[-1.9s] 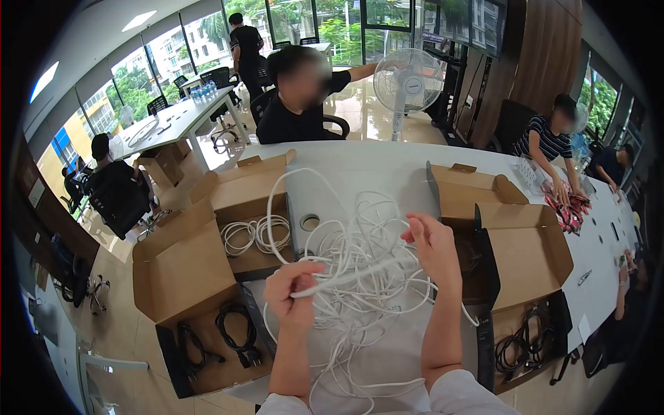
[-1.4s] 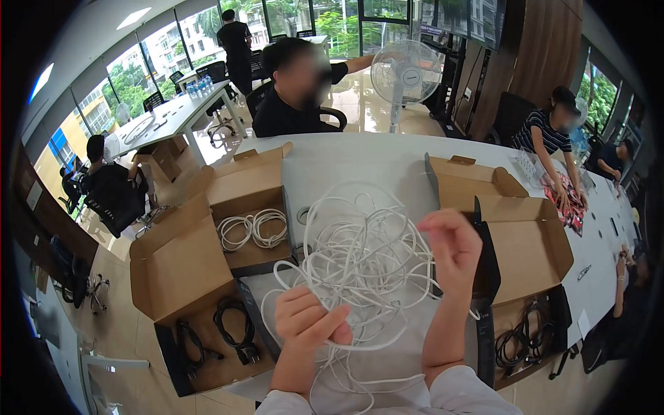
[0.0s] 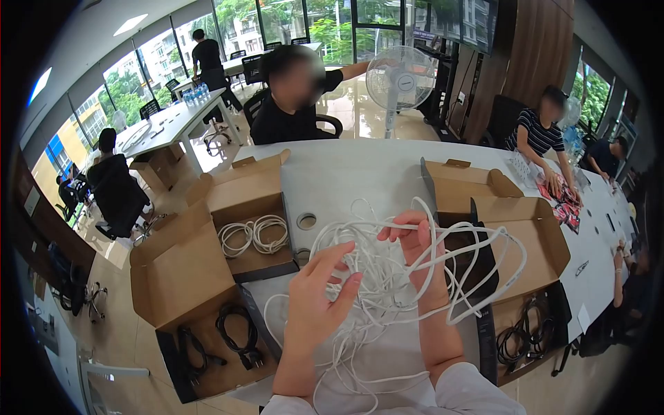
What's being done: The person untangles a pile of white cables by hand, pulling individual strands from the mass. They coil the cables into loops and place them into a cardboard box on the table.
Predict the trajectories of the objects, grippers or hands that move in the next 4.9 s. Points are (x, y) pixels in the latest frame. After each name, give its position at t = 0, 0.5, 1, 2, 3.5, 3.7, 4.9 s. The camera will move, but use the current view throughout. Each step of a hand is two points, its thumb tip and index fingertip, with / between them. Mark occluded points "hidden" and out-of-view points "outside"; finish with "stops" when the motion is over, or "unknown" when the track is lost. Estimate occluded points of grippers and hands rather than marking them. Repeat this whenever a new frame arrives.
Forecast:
white cable: (446, 259) (435, 262) (428, 253) hidden (424, 258) (359, 266) (399, 261)
left hand: (357, 277)/(351, 246) (349, 268)/(327, 248) (350, 259)/(352, 234) unknown
right hand: (431, 223)/(398, 222) (497, 222)/(480, 206) (460, 201)/(432, 188) unknown

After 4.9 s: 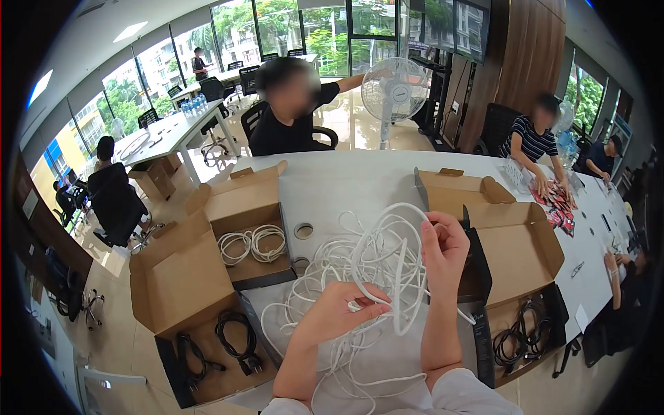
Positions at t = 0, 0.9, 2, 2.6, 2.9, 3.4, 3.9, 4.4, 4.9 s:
white cable: (392, 265) (385, 272) (350, 272) (373, 256) (383, 253) (390, 231) (370, 246) (357, 246) (352, 239)
left hand: (384, 309)/(387, 300) (351, 292)/(376, 279) (344, 288)/(326, 280) (366, 305)/(358, 304) (377, 295)/(369, 291) (358, 272)/(329, 237) (313, 248)/(330, 244) (301, 256)/(342, 270) (308, 249)/(323, 264)
right hand: (424, 224)/(424, 218) (394, 241)/(384, 239) (378, 252)/(375, 242) (413, 227)/(404, 222) (423, 226)/(414, 220) (443, 225)/(440, 209) (454, 232)/(444, 220) (396, 236)/(393, 230) (383, 238)/(373, 241)

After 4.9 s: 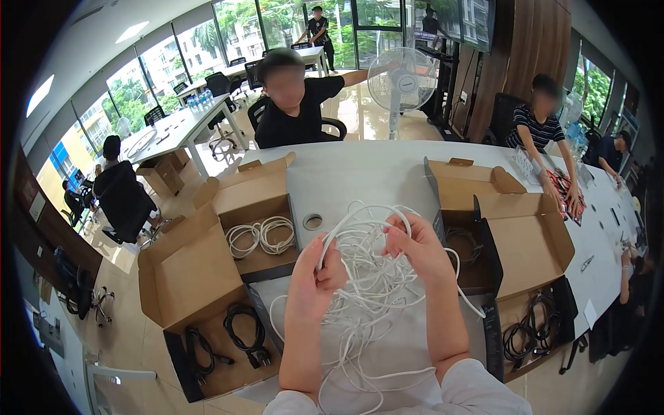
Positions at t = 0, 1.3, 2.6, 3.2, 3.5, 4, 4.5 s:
white cable: (361, 228) (401, 262) (327, 274) (285, 291) (258, 283) (239, 286) (249, 277)
left hand: (315, 239)/(331, 254) (353, 278)/(365, 275) (259, 311)/(286, 330) (225, 335)/(257, 347) (197, 330)/(232, 344) (179, 324)/(209, 336) (194, 327)/(228, 336)
right hand: (393, 228)/(382, 231) (442, 247)/(431, 270) (401, 279)/(405, 247) (379, 259)/(366, 231) (387, 243)/(390, 212) (429, 216)/(422, 222) (393, 245)/(388, 237)

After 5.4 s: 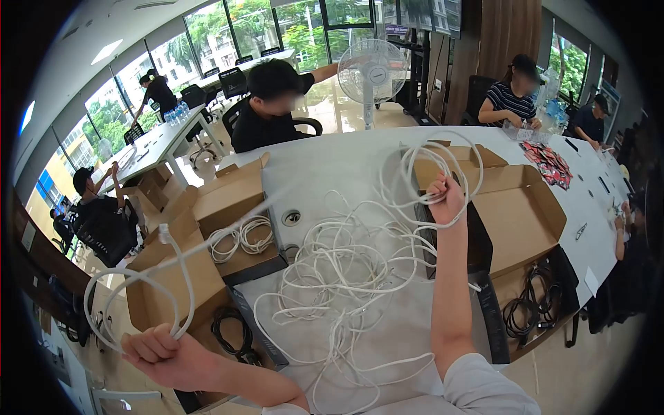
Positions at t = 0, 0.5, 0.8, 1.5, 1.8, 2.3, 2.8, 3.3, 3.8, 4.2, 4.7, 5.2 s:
white cable: (143, 299) (158, 292) (175, 283) (190, 261) (188, 251) (192, 242) (241, 238) (248, 235) (294, 258) (311, 254) (292, 247) (316, 263)
left hand: (121, 349)/(145, 359) (130, 345)/(158, 352) (139, 335)/(171, 346) (142, 302)/(171, 315) (149, 297)/(176, 306) (205, 306)/(207, 292) (291, 270)/(288, 258) (261, 292)/(270, 281) (239, 260)/(255, 288) (253, 273)/(285, 293) (243, 297)/(272, 295) (240, 296)/(271, 300)
right hand: (446, 171)/(441, 172) (404, 185)/(409, 180) (365, 212)/(364, 190) (391, 175)/(382, 179) (407, 176)/(394, 169) (357, 237)/(351, 216) (353, 275)/(331, 264) (360, 250)/(354, 221) (346, 251)/(352, 191) (337, 265)/(320, 219) (330, 265)/(328, 207) (340, 291)/(325, 213)

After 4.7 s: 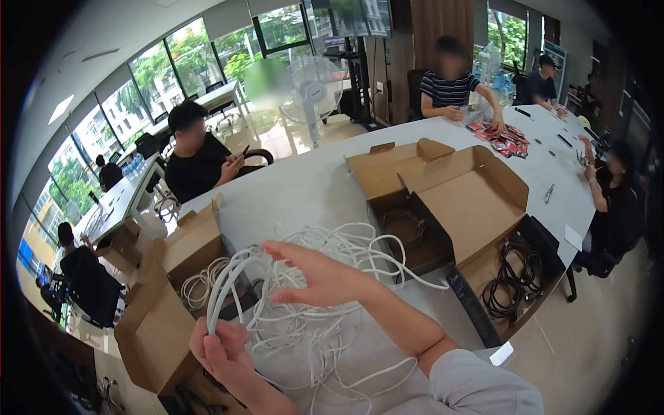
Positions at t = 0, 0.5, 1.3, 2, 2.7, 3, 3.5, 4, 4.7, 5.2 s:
white cable: (234, 288) (256, 300) (253, 284) (242, 277) (253, 267) (281, 274) (268, 280) (332, 260) (303, 258) (262, 290)
left hand: (199, 340)/(228, 334) (198, 340)/(226, 339) (212, 297)/(237, 303) (187, 301)/(206, 300) (214, 286)/(233, 303) (242, 301)/(260, 319) (221, 299)/(242, 311) (314, 309)/(316, 283) (233, 280)/(272, 273) (219, 301)/(236, 270)
right hand: (276, 298)/(264, 244) (282, 321)/(253, 253) (276, 314)/(253, 243) (285, 248)/(263, 272) (287, 254)/(275, 233) (289, 265)/(277, 241) (289, 279)/(276, 270) (346, 210)/(354, 240) (316, 241)/(323, 245) (286, 292)/(275, 285)

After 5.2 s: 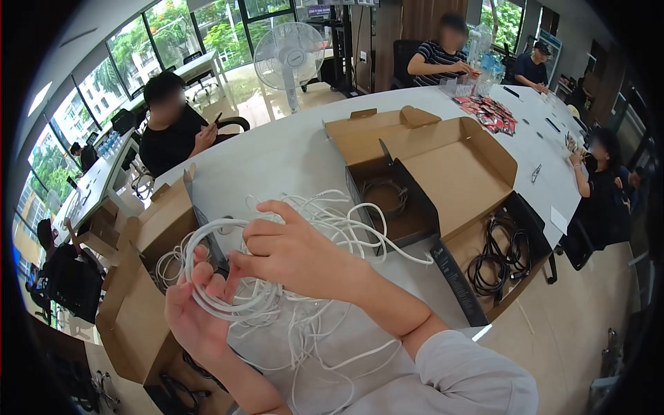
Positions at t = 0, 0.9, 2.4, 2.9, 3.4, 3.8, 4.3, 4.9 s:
white cable: (228, 268) (207, 284) (208, 301) (213, 310) (236, 249) (281, 211) (289, 262) (243, 264)
left hand: (182, 283)/(199, 246) (162, 304)/(184, 289) (151, 301)/(158, 295) (163, 302)/(164, 317) (171, 299)/(200, 270) (324, 290)/(272, 228) (208, 288)/(233, 246) (201, 279)/(219, 266)
right hand: (255, 269)/(242, 262) (239, 331)/(227, 325) (261, 353)/(245, 345) (252, 353)/(247, 334) (261, 249)/(262, 239) (349, 165)/(337, 204) (345, 211)/(338, 244) (272, 264)/(281, 259)

